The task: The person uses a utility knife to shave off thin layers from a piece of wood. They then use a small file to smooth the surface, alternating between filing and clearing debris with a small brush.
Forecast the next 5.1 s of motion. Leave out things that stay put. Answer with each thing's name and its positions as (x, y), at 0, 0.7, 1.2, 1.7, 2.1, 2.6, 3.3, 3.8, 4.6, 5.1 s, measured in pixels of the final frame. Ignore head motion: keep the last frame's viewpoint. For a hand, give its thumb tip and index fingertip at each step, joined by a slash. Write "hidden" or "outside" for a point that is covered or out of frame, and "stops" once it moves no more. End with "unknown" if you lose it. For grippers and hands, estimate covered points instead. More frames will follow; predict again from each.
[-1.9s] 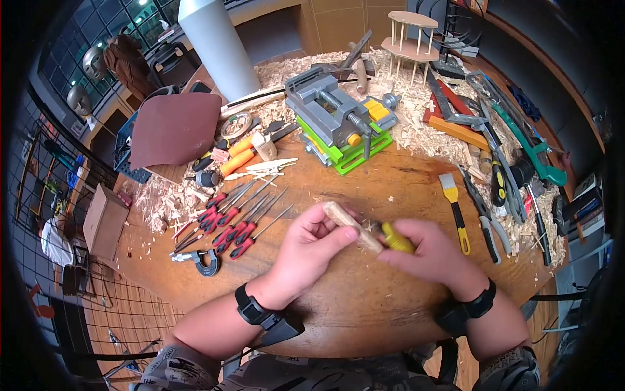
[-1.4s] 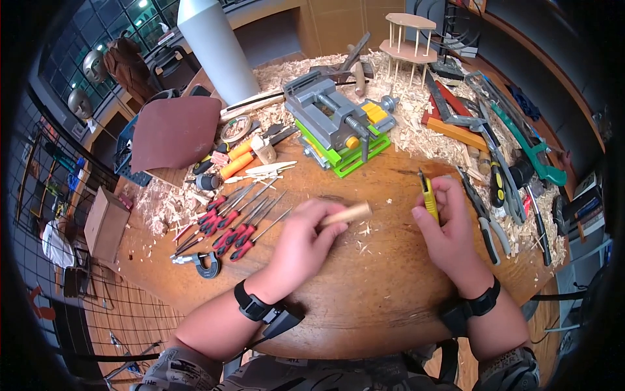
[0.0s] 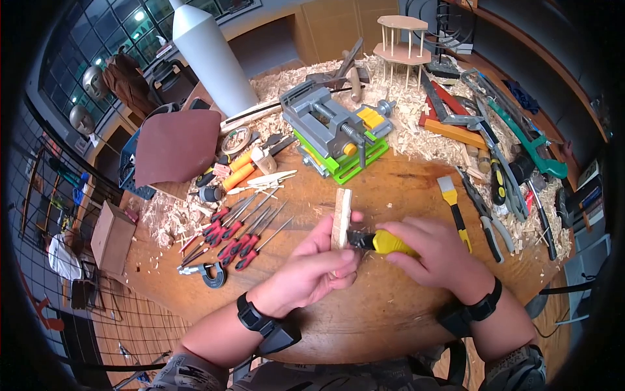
small piece of wood: (341, 223) (348, 228) (343, 235) (346, 224) (350, 225) (348, 229) (358, 232) (350, 223) stops
yellow utility knife: (388, 243) (376, 250) (397, 214) (403, 215) (390, 236) (383, 254) (393, 231) (382, 251) stops
left hand: (346, 245)/(359, 217) (370, 259)/(364, 236) (363, 246)/(362, 236) (354, 245)/(367, 221) (362, 254)/(364, 232) (369, 268)/(365, 239) (369, 259)/(366, 229) (367, 259)/(360, 218) (368, 252)/(355, 223) (367, 253)/(357, 221)
right hand: (388, 258)/(386, 225) (382, 267)/(379, 238) (395, 235)/(401, 205) (400, 230)/(406, 201) (389, 250)/(390, 221) (386, 268)/(382, 241) (392, 246)/(395, 216) (385, 264)/(384, 238) stops

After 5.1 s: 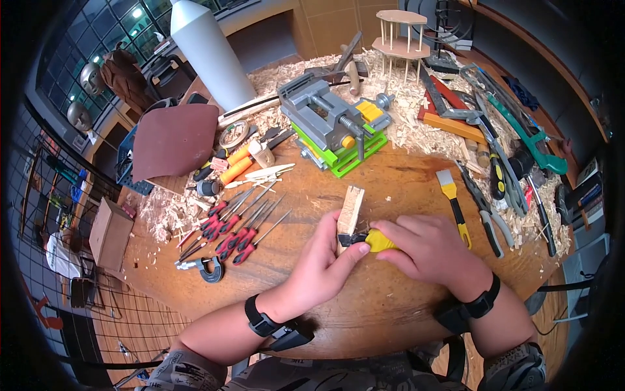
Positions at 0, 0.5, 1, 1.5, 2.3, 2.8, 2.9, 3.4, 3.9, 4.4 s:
small piece of wood: (349, 215) (340, 220) (346, 217) (345, 219) (345, 219) (346, 221) (345, 222) (334, 219) (343, 214) (351, 222)
yellow utility knife: (378, 241) (390, 217) (379, 244) (374, 245) (376, 244) (377, 241) (377, 240) (393, 212) (396, 218) (394, 220)
left hand: (366, 246)/(355, 214) (363, 238)/(353, 221) (371, 255)/(363, 223) (371, 256)/(360, 227) (371, 249)/(359, 228) (371, 248)/(363, 230) (371, 247)/(364, 230) (360, 235)/(353, 231) (347, 230)/(357, 216) (350, 279)/(365, 210)
right hand: (381, 257)/(381, 227) (387, 237)/(391, 208) (380, 259)/(378, 231) (378, 263)/(376, 231) (380, 261)/(378, 231) (380, 257)/(378, 227) (380, 256)/(378, 226) (386, 233)/(392, 203) stops

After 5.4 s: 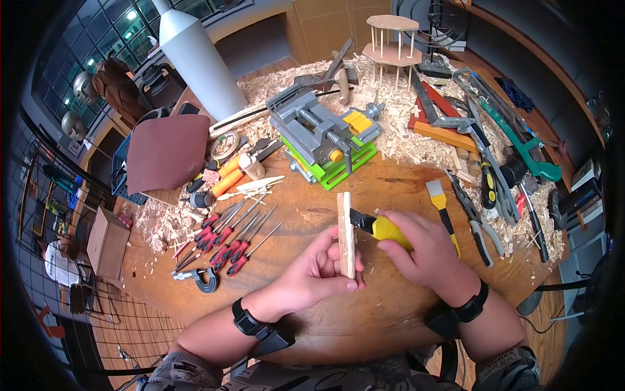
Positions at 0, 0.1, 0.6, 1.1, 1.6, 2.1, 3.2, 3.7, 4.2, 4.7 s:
small piece of wood: (346, 236) (346, 235) (340, 232) (343, 233) (344, 231) (339, 232) (344, 232) (336, 237) stops
yellow utility knife: (386, 230) (386, 230) (382, 232) (382, 234) (383, 233) (373, 248) (369, 256) (370, 251) (364, 255) (361, 255)
left hand: (352, 286)/(357, 228) (351, 285)/(357, 230) (337, 286)/(356, 232) (326, 294)/(356, 231) (343, 287)/(356, 226) (342, 284)/(352, 230) (347, 272)/(351, 241) (346, 263)/(339, 224) (348, 264)/(346, 240) (350, 263)/(344, 243)
right hand: (380, 245)/(386, 214) (380, 246)/(385, 215) (379, 249)/(383, 218) (378, 250)/(382, 218) (378, 248)/(383, 218) (372, 263)/(373, 232) (370, 269)/(368, 240) (370, 265)/(371, 236) (366, 270)/(366, 242) (364, 271)/(365, 241)

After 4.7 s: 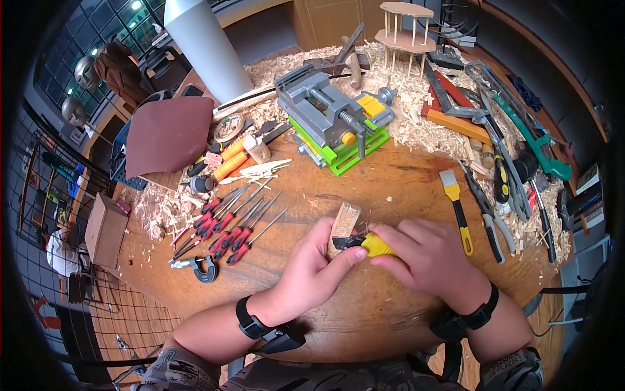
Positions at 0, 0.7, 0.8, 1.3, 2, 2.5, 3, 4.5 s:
yellow utility knife: (375, 245) (397, 219) (395, 226) (380, 249) (378, 248) (377, 240) (397, 225) (378, 244)
left hand: (362, 254)/(356, 232) (358, 243)/(353, 222) (352, 243)/(349, 219) (367, 259)/(360, 231) (370, 258)/(361, 234) (366, 247)/(360, 238) (347, 240)/(351, 222) (362, 247)/(365, 237)
right hand: (377, 262)/(379, 229) (388, 240)/(395, 206) (390, 242)/(395, 209) (379, 264)/(379, 231) (380, 264)/(379, 231) (377, 257)/(381, 223) (391, 240)/(397, 207) (376, 262)/(380, 227)

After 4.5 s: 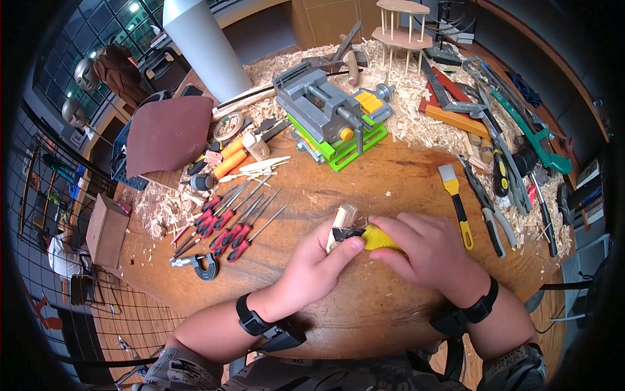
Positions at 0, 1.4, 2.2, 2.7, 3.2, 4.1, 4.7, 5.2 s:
yellow utility knife: (377, 238) (383, 236) (381, 243) (378, 240) (393, 220) (378, 243) (374, 234) (376, 241)
left hand: (361, 241)/(364, 231) (357, 242)/(351, 219) (365, 254)/(365, 250) (367, 251)/(359, 238) (361, 242)/(361, 243) (369, 253)/(360, 243) (361, 241)/(364, 235) (366, 250)/(369, 231)
right hand: (376, 256)/(379, 221) (381, 252)/(381, 219) (381, 257)/(381, 224) (378, 257)/(379, 225) (386, 238)/(392, 205) (376, 261)/(375, 230) (374, 254)/(378, 218) (374, 261)/(373, 225)

